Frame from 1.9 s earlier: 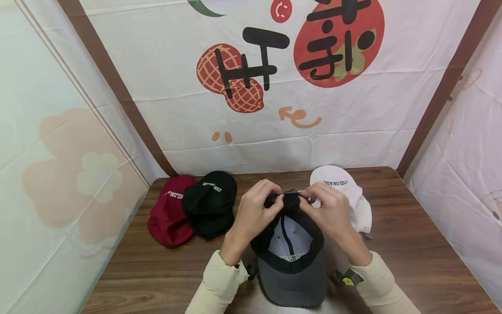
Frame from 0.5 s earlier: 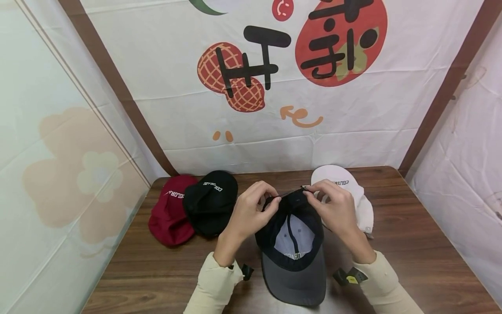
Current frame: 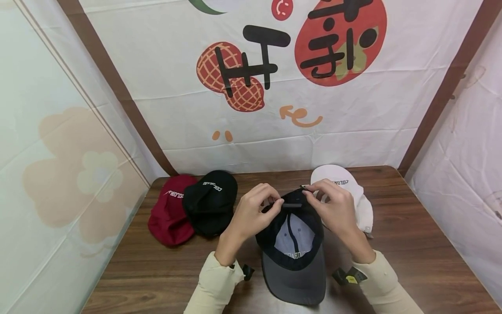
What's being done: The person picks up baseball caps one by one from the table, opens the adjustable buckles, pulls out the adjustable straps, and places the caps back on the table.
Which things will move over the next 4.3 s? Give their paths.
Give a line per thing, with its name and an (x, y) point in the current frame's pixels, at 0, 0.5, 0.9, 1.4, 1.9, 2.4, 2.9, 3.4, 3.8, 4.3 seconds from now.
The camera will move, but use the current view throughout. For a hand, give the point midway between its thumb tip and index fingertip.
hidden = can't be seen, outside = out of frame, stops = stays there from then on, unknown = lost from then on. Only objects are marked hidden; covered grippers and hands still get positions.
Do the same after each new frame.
blue-gray baseball cap: (291, 246) (290, 245) (290, 245) (290, 246) (286, 247) (278, 235) (269, 227) (267, 224) (267, 218) (270, 200)
left hand: (271, 202) (271, 197) (274, 196) (272, 197) (265, 191) (251, 183) (238, 178) (236, 176) (235, 175) (240, 176)
right hand: (296, 190) (296, 191) (294, 192) (291, 195) (287, 198) (284, 205) (284, 214) (286, 219) (288, 210) (292, 200)

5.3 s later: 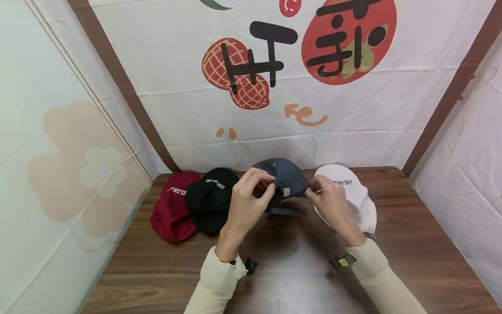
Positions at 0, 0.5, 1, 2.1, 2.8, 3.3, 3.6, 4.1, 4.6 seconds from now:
blue-gray baseball cap: (279, 184) (286, 184) (290, 188) (290, 193) (290, 197) stops
left hand: (264, 181) (277, 191) (283, 198) (289, 208) (290, 217) (287, 219) (280, 215) (263, 208) (250, 206)
right hand: (299, 187) (302, 186) (308, 185) (309, 186) (304, 189) (306, 190) (304, 190) (288, 192) (277, 195)

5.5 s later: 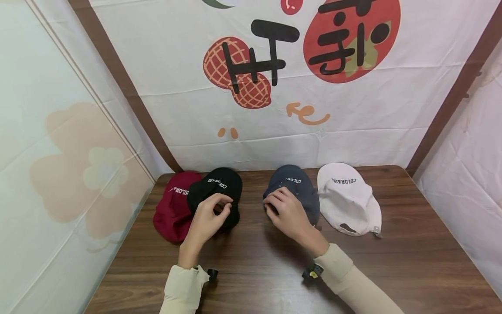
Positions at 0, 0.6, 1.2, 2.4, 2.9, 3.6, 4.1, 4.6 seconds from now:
black baseball cap: (215, 201) (215, 201) (215, 201) (216, 202) (217, 202) (225, 205) (231, 208) (233, 211)
left hand: (221, 203) (205, 204) (195, 203) (190, 204) (193, 203) (199, 196) (203, 192) (206, 189)
right hand: (254, 204) (236, 210) (227, 213) (224, 211) (228, 211) (235, 205) (240, 202) (244, 200)

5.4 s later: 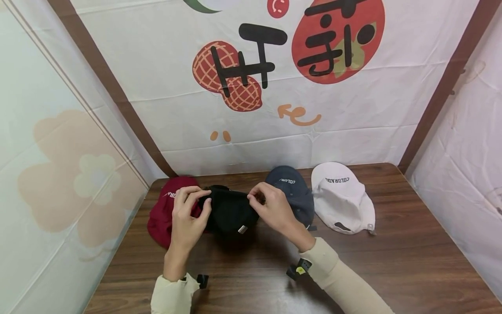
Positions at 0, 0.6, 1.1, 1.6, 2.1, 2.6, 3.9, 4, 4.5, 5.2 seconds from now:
black baseball cap: (231, 212) (230, 207) (233, 202) (234, 198) (236, 198) (238, 197) (256, 223) (260, 232) (273, 237) (280, 242)
left hand: (201, 195) (231, 219) (229, 216) (224, 214) (225, 205) (224, 202) (233, 191) (235, 192) (245, 193) (256, 195)
right hand: (239, 196) (244, 190) (246, 189) (249, 188) (248, 196) (244, 205) (260, 195) (261, 195) (269, 194) (269, 189)

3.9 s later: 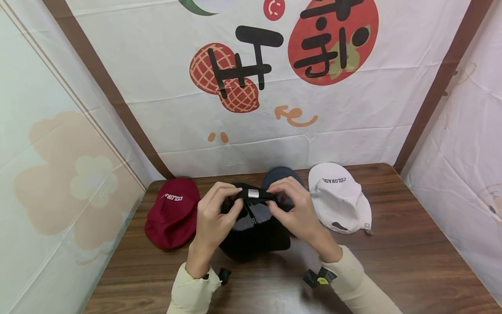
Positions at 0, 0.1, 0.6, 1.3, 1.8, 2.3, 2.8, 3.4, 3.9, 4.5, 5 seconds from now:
black baseball cap: (253, 223) (258, 232) (271, 237) (278, 242) (282, 249) (282, 250) (285, 256) (284, 256) stops
left hand: (231, 192) (233, 193) (243, 193) (253, 195) (257, 197) (257, 197) (255, 197) (255, 197) (253, 198) (244, 194) (252, 198)
right hand: (258, 195) (259, 195) (267, 194) (266, 189) (263, 194) (260, 197) (259, 202) (262, 204) (262, 204) (264, 205) (267, 204)

